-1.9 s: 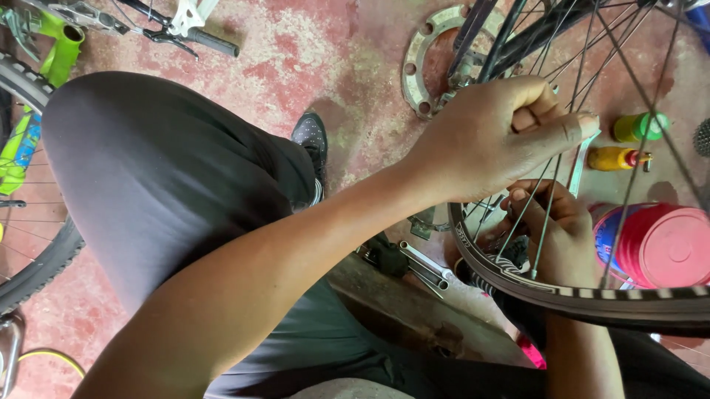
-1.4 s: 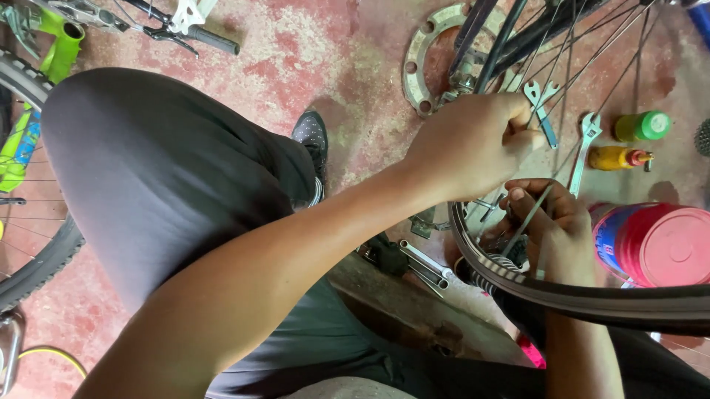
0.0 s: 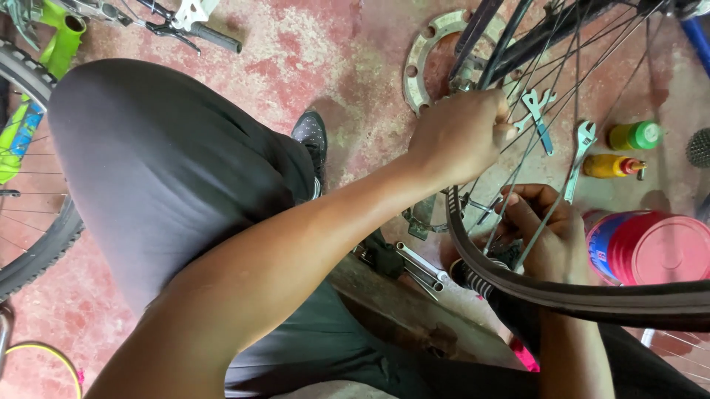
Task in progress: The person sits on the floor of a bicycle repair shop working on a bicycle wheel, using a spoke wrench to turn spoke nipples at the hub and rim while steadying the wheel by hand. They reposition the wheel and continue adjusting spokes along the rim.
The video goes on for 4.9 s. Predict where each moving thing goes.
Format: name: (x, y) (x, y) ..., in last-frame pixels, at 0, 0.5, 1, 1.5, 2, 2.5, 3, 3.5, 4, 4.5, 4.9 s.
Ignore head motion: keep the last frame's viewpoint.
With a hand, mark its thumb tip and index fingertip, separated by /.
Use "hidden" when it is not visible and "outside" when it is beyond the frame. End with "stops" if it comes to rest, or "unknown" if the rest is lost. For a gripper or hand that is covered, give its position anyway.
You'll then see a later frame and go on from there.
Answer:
left hand: (505, 128)/(494, 130) (494, 123)/(486, 117) (504, 125)/(506, 97) (516, 140)/(498, 111) (533, 112)/(498, 113) (568, 130)/(555, 127) (567, 141)/(549, 139) (481, 139)/(494, 132) (522, 127)/(510, 145) (545, 133)/(524, 150) (512, 131)/(504, 136)

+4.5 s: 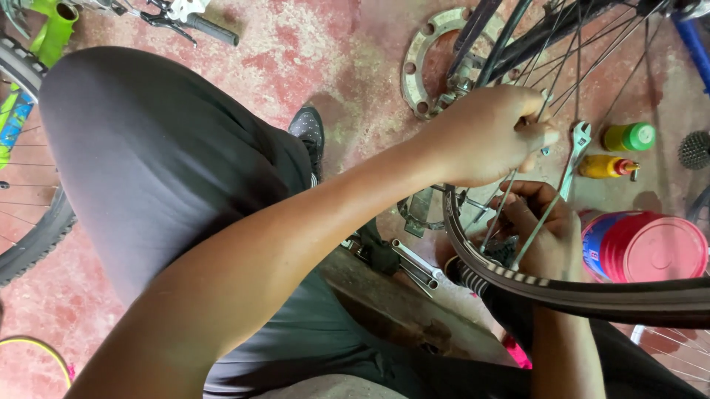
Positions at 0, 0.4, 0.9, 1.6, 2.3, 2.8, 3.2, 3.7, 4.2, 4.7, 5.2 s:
black spoked bicycle wheel with red rim tape: (584, 158) (586, 158) (586, 159) (586, 158) (609, 150) (627, 169) (562, 161) (565, 163) (624, 177) (608, 166) (598, 163)
small round silver spoke wrench: (499, 204) (498, 203) (501, 204) (495, 201) (499, 188) (512, 182) (510, 187) (506, 193) (503, 199) (498, 202) (485, 205)
left hand: (547, 134)/(526, 150) (513, 131)/(505, 136) (533, 140)/(536, 143) (508, 153)/(500, 137) (497, 166)/(500, 167) (505, 168)/(505, 169) (498, 167)/(490, 172) (503, 170)/(490, 177) (509, 176)/(495, 181) (508, 161)/(485, 178) (517, 161)/(504, 181)
right hand: (512, 198)/(508, 187) (510, 202)/(508, 187) (511, 204)/(509, 186) (493, 197)/(499, 187) (506, 186)/(511, 178) (530, 193)/(534, 176) (542, 196)/(538, 188) (544, 188)/(538, 187) (504, 204)/(507, 188) (498, 197)/(511, 189) (481, 200)/(500, 193)

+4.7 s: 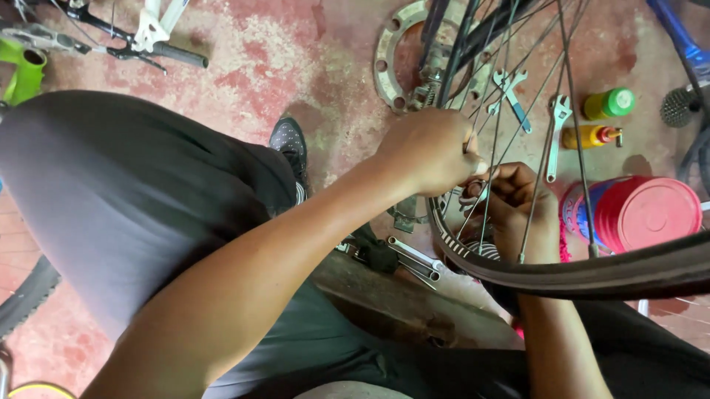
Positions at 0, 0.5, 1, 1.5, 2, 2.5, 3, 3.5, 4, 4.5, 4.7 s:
black spoked bicycle wheel with red rim tape: (570, 144) (559, 143) (554, 140) (557, 138) (558, 138) (559, 137) (563, 132) (561, 132) stops
small round silver spoke wrench: (475, 192) (463, 195) (452, 203) (447, 207) (451, 206) (450, 198) (450, 197) (459, 194) (454, 206) (453, 206) (460, 204)
left hand: (474, 151)/(455, 171) (482, 150)/(473, 172) (487, 151)/(473, 173) (489, 153)/(482, 165) (496, 156)/(468, 138) (476, 100)/(447, 111) (468, 146)/(459, 133) (473, 156)/(466, 154) (477, 158)/(469, 151) (479, 160)/(467, 151) (479, 165)/(467, 156)
right hand: (474, 187)/(485, 177) (459, 192)/(476, 183) (468, 203)/(467, 192) (457, 200)/(453, 188) (457, 201)/(458, 193) (461, 199)/(462, 177) (464, 197)/(472, 176) (467, 187)/(475, 175) (464, 195)/(471, 185) (457, 199)/(464, 189) (452, 213)/(463, 192)

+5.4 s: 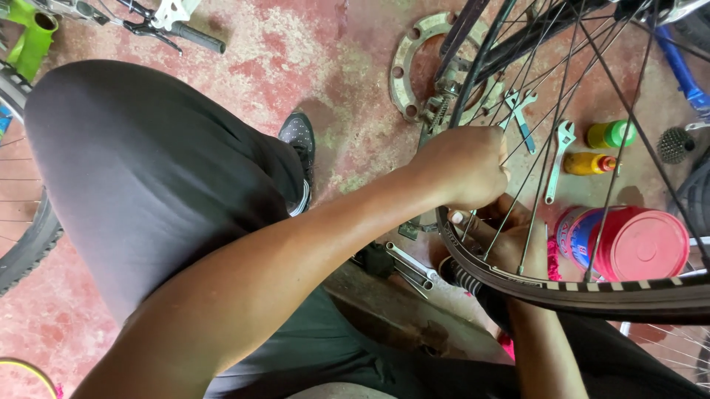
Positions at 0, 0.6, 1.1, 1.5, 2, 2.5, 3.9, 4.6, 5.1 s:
black spoked bicycle wheel with red rim tape: (579, 155) (580, 155) (582, 156) (582, 157) (583, 159) (587, 160) stops
small round silver spoke wrench: (464, 216) (464, 214) (480, 206) (492, 200) (496, 200) (494, 200) stops
left hand: (500, 175)/(487, 175) (505, 185)/(490, 181) (503, 178)/(489, 186) (482, 161)/(472, 170) (462, 150)/(458, 137) (533, 97)/(504, 109) (523, 94)/(502, 114) (597, 70)/(601, 79) (455, 153)/(445, 153)
right hand: (454, 218)/(474, 204) (464, 215)/(472, 202) (478, 221)/(481, 202) (496, 189)/(509, 183) (508, 194)/(518, 188) (510, 195)/(515, 185) (504, 197)/(507, 190) (506, 203)/(505, 193) (501, 190)/(506, 188)

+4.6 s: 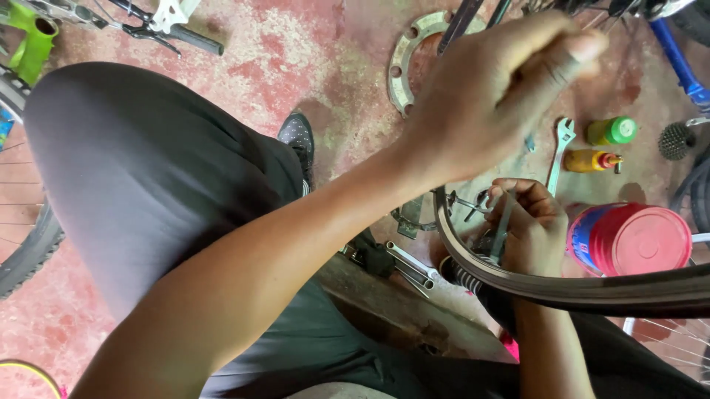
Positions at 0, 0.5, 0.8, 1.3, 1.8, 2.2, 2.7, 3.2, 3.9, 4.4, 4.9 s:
black spoked bicycle wheel with red rim tape: (579, 155) (586, 152) (590, 149) (594, 152) (597, 151) (601, 150) (583, 143) (581, 138) (582, 134) (577, 136) (576, 139)
left hand: (582, 59)/(589, 68) (450, 148)/(441, 149) (443, 165)/(431, 163) (413, 179)/(413, 178) (415, 171)/(418, 166) (480, 123)/(479, 125) (466, 110)/(469, 118) (416, 179)/(414, 177) (442, 165)/(429, 177) (480, 118)/(477, 126) (483, 128)/(486, 134)
right hand: (503, 198)/(502, 188) (498, 185)/(503, 183) (499, 185)/(504, 182) (497, 184)/(503, 183) (497, 184)/(504, 182) (497, 184)/(502, 183) (493, 188)/(498, 186) (496, 185)/(501, 184) (497, 186)/(502, 186) (492, 185)/(498, 187) (490, 187)/(495, 186)

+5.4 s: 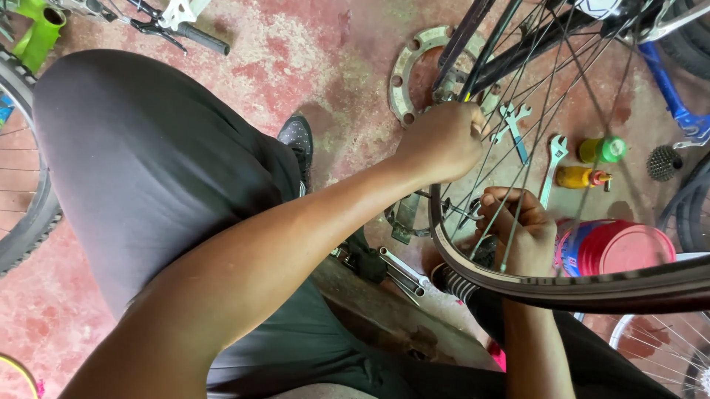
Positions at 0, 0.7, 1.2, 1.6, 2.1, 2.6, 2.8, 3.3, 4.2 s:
small round silver spoke wrench: (476, 209) (471, 207) (458, 205) (455, 206) (451, 204) (452, 208) (453, 206) (452, 205) (486, 198)
left hand: (476, 131)/(483, 140) (483, 138)/(479, 138) (487, 152)/(488, 142) (486, 156)/(493, 163) (490, 153)/(490, 158) (496, 156)/(493, 164) (495, 160)/(491, 171) (491, 152)/(492, 158) (528, 86)/(515, 127)
right hand: (485, 197)/(492, 196) (478, 196)/(484, 192) (464, 199)/(472, 191) (461, 203)/(465, 192) (455, 212)/(453, 199) (454, 218)/(457, 200) (451, 220)/(460, 200) (445, 215)/(457, 205) (494, 193)/(495, 184)

